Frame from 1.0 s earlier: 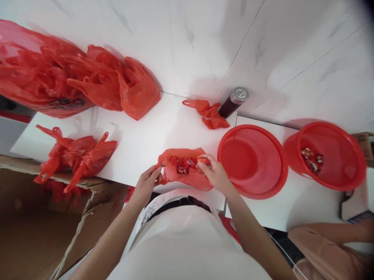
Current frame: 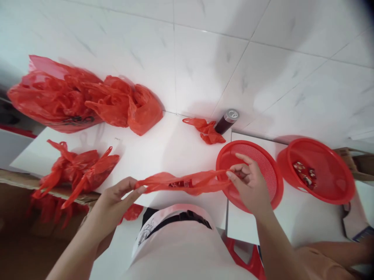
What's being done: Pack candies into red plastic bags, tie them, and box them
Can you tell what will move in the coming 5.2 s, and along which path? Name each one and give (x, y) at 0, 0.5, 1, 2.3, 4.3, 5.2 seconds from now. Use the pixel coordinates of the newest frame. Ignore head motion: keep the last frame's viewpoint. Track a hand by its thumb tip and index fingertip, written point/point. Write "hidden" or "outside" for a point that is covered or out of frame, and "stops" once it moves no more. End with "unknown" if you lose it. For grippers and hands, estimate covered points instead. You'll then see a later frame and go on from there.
red plastic bag: (184, 184) (182, 188) (184, 197) (168, 181) (103, 172) (103, 172)
red plastic bag: (212, 136) (212, 136) (212, 136) (212, 136) (212, 136) (198, 135)
left hand: (145, 186)/(139, 195) (181, 205)/(182, 175) (188, 183)/(184, 195) (149, 198)/(150, 211) unknown
right hand: (230, 171)/(236, 155) (200, 194)/(197, 179) (197, 190)/(194, 190) (207, 172)/(202, 174) (203, 185)/(201, 185) (206, 142)/(203, 142)

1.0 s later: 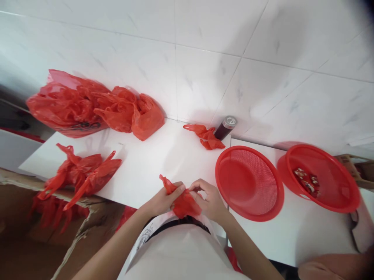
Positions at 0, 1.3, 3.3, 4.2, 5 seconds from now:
red plastic bag: (183, 202) (168, 187) (105, 177) stops
red plastic bag: (212, 142) (212, 142) (212, 142) (198, 140) (191, 171)
left hand: (186, 186)/(182, 198) (148, 201)/(148, 214) unknown
right hand: (195, 193)/(192, 193) (206, 177)/(201, 178) (202, 190)/(200, 190) (205, 148)/(202, 148) (215, 170)/(211, 168)

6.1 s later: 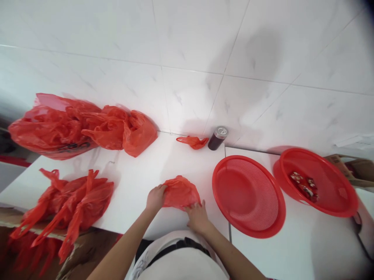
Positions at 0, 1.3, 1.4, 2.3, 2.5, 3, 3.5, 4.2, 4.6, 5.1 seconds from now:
red plastic bag: (180, 193) (216, 218) (225, 221) (169, 213) (171, 211) (175, 208) (176, 195) (182, 194) (178, 198) (169, 191)
red plastic basket: (249, 196) (254, 194) (259, 193) (302, 191) stops
red plastic basket: (316, 182) (328, 178) (329, 177) (254, 195) (236, 199) (237, 192) stops
handful of wrapped candies: (296, 177) (296, 177) (296, 177) (296, 177) (296, 177) (233, 189) (241, 192) (188, 193) (172, 190) (172, 190)
left hand: (163, 191)/(167, 187) (208, 204)/(212, 196) (221, 202)/(226, 193) (147, 212)/(149, 196) unknown

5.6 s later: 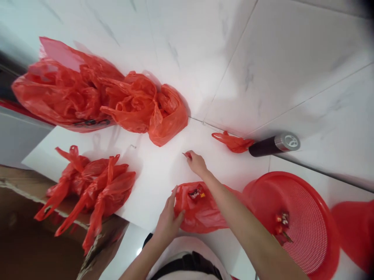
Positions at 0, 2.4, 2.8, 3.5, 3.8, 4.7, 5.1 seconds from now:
red plastic bag: (202, 207) (222, 221) (219, 221) (213, 210) (220, 212) (221, 217) (216, 220)
handful of wrapped candies: (282, 222) hidden (242, 221) (221, 223) (221, 223) hidden hidden
left hand: (181, 211)/(175, 188) (197, 208)/(195, 198) (196, 206)/(193, 194) (187, 201)/(186, 191) (187, 200)/(187, 197) (191, 204)/(190, 197) (184, 218)/(181, 212)

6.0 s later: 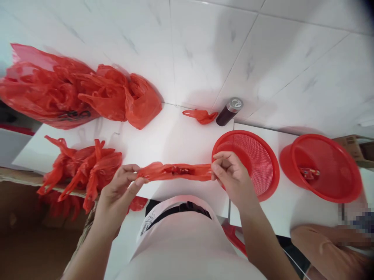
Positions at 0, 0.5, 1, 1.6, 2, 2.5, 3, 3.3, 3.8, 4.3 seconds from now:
red plastic bag: (177, 171) (173, 195) (177, 190) (178, 195) (168, 183) (160, 186) (124, 181) (129, 179) (115, 170) (127, 169)
right hand: (215, 167)/(215, 162) (178, 211)/(168, 198) (186, 210)/(181, 208) (183, 182)/(185, 192) (210, 160)/(211, 170) (191, 169)/(192, 178) (183, 179)/(185, 184) (185, 183)/(187, 188) (188, 180)/(190, 185) (187, 178)/(188, 182)

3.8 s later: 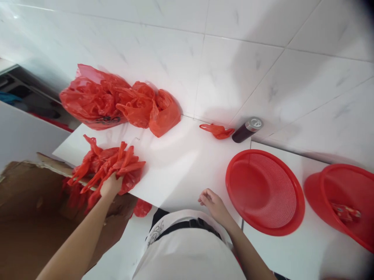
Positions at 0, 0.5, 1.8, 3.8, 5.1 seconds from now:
red plastic bag: (131, 172) (143, 173) stops
red plastic carrier bag: (164, 113) (164, 113) (207, 172) hidden (149, 125)
left hand: (124, 175)/(120, 174) (151, 144)/(143, 137) (197, 173)/(198, 174) unknown
right hand: (202, 194)/(202, 200) (201, 192)/(201, 197) (200, 178)/(200, 161) (215, 151)/(223, 145) (215, 139)/(224, 130)

